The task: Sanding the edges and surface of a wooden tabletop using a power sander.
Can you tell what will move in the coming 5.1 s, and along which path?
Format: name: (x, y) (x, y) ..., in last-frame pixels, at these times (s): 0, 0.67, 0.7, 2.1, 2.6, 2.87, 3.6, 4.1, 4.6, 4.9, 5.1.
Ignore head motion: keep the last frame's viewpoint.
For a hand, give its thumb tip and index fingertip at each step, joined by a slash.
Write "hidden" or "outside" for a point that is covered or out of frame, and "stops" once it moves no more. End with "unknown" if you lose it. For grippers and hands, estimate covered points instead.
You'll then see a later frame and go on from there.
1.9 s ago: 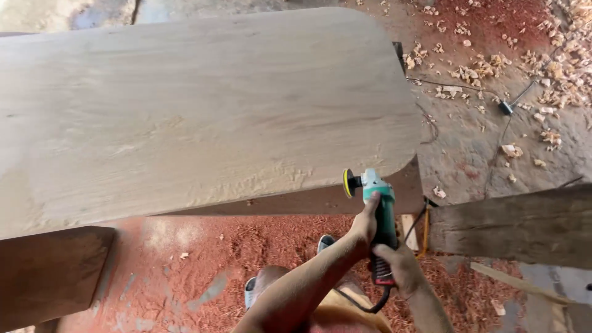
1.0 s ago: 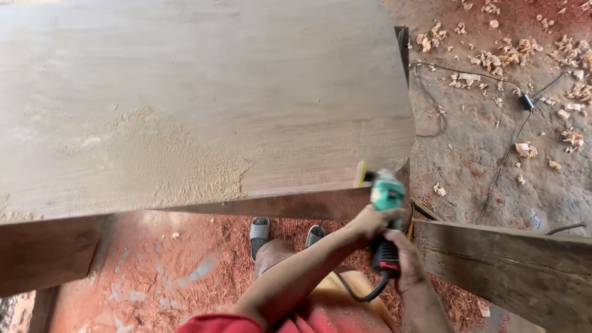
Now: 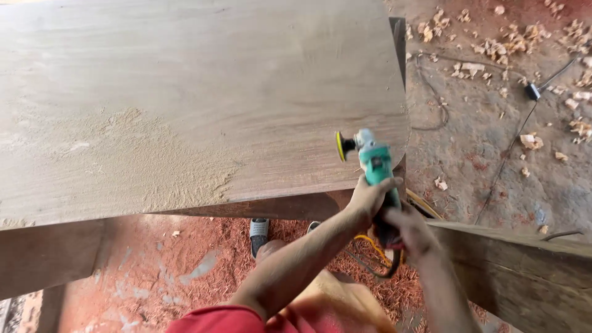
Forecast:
green power sander: (378, 170) (350, 211) (346, 215) (382, 204) (374, 214) (368, 216) (258, 229) (262, 217) (353, 201) (398, 192) (403, 185)
left hand: (397, 180)/(380, 176) (365, 226)/(358, 220) (360, 227)/(352, 222) (395, 217)/(382, 214) (388, 223)/(375, 221) (379, 228)/(370, 226) (269, 236)/(267, 236) (273, 223)/(272, 223) (367, 209)/(357, 208) (412, 202)/(399, 202) (416, 200)/(402, 200)
right hand: (388, 207)/(377, 207) (343, 245)/(352, 234) (338, 246)/(347, 234) (364, 231)/(371, 229) (360, 242)/(368, 239) (352, 245)/(361, 240) (249, 259)/(269, 240) (253, 247)/(269, 230) (340, 230)/(354, 222) (380, 218)/(390, 215) (384, 212)/(391, 213)

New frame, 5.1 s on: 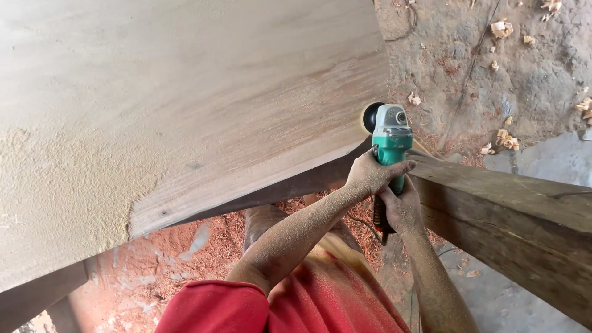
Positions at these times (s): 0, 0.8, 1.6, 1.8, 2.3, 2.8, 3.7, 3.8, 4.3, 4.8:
green power sander: (392, 148) (284, 205) (274, 195) (249, 207) (276, 197) (360, 158) (300, 172) (322, 166) (394, 145) (402, 128)
left hand: (411, 169)/(392, 163) (299, 216)/(295, 211) (282, 206)/(283, 202) (264, 213)/(267, 210) (292, 201)/(292, 201) (376, 172)/(364, 170) (316, 175)/(315, 174) (339, 169)/(335, 170) (418, 154)/(406, 156) (425, 137)/(406, 140)
right hand: (376, 183)/(382, 178) (282, 243)/(294, 221) (274, 240)/(284, 223) (254, 249)/(265, 229) (284, 241)/(293, 213) (347, 197)/(355, 188) (306, 216)/(315, 193) (325, 209)/(334, 187) (384, 185)/(395, 174) (393, 166)/(397, 160)

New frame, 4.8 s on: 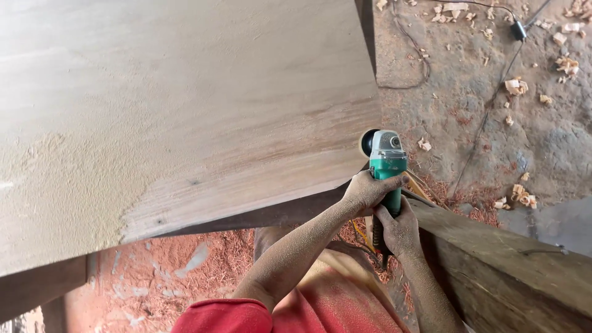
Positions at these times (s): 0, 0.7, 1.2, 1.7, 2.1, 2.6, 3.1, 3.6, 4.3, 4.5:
green power sander: (388, 169) (290, 186) (209, 217) (176, 225) (227, 204) (300, 187) (285, 187) (255, 197) (385, 170) (381, 183)
left hand: (406, 180)/(392, 182) (302, 195)/(302, 197) (219, 222)/(228, 222) (187, 224)/(199, 223) (236, 209)/(243, 211) (308, 196)/(308, 199) (293, 200)/(294, 202) (266, 200)/(271, 201) (399, 183)/(391, 184) (395, 196)/(385, 198)
right hand: (377, 205)/(383, 200) (289, 225)/(303, 210) (210, 257)/(226, 236) (184, 267)/(199, 236) (232, 247)/(248, 222) (296, 226)/(311, 213) (279, 226)/(293, 215) (262, 239)/(275, 215) (372, 206)/(377, 203) (369, 218)/(375, 215)

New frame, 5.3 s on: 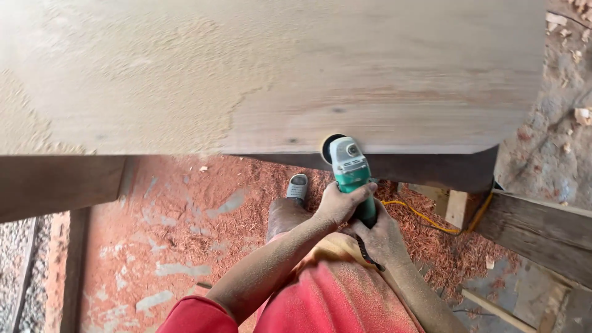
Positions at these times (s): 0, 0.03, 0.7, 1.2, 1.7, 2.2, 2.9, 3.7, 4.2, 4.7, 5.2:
green power sander: (352, 179) (345, 179) (299, 166) (275, 172) (317, 173) (274, 169) (498, 184) (460, 164) (346, 161) (449, 166) (417, 171)
left hand: (373, 189)/(366, 188) (365, 188)/(359, 187) (314, 169)/(316, 169) (291, 172)/(292, 176) (328, 179)/(327, 183) (292, 169)/(294, 172) (522, 197)/(494, 194) (488, 175)/(464, 175) (372, 166)/(363, 170) (476, 172)/(457, 176) (439, 180)/(422, 183)
right hand: (349, 220)/(361, 202) (342, 219)/(355, 201) (305, 210)/(317, 188) (286, 210)/(299, 187) (316, 217)/(328, 198) (289, 211)/(302, 183) (475, 216)/(478, 211) (445, 201)/(451, 193) (352, 199)/(364, 180) (436, 203)/(444, 196) (403, 207)/(412, 197)

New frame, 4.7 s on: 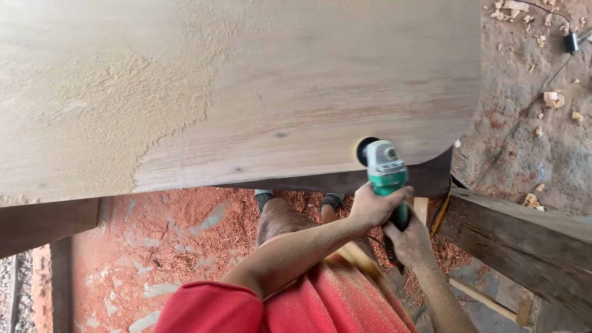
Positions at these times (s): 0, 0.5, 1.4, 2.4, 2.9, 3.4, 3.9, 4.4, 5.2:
green power sander: (388, 182) (357, 191) (196, 193) (212, 180) (334, 158) (456, 148) (472, 136) (357, 135) (318, 145)
left hand: (408, 191)/(396, 192) (373, 202)/(363, 202) (215, 195)/(219, 193) (226, 179)/(232, 181) (354, 160)/(349, 164) (478, 157)/(459, 160) (487, 150)/(458, 154) (376, 144)/(366, 150) (331, 148)/(326, 152)
right hand: (379, 221)/(389, 210) (346, 229)/(358, 215) (204, 237)/(224, 207) (224, 221)/(241, 192) (337, 198)/(351, 176) (440, 186)/(450, 177) (454, 169)/(455, 173) (349, 176)/(362, 167) (315, 185)/(331, 170)

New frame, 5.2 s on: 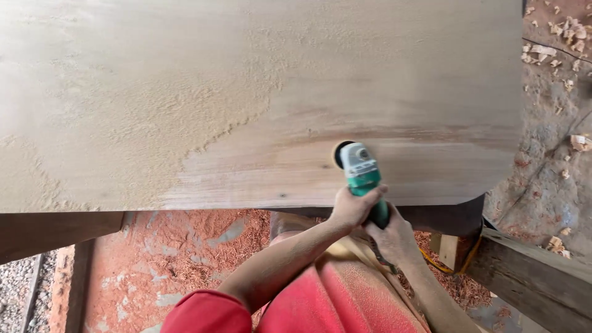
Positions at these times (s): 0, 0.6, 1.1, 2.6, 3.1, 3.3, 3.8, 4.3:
green power sander: (364, 182) (357, 184) (447, 179) (532, 212) (532, 195) (504, 228) (526, 190) (469, 172)
left hand: (380, 187)/(371, 189) (377, 185)/(373, 190) (472, 187)/(457, 190) (555, 226)/(522, 222) (554, 211)/(519, 206) (528, 245)/(498, 239) (543, 209)/(510, 205) (487, 185)/(464, 189)
right hand: (361, 221)/(374, 206) (370, 223)/(380, 197) (443, 218)/(453, 202) (511, 238)/(508, 238) (511, 225)/(509, 226) (481, 255)/(479, 256) (499, 214)/(495, 218) (451, 202)/(455, 201)

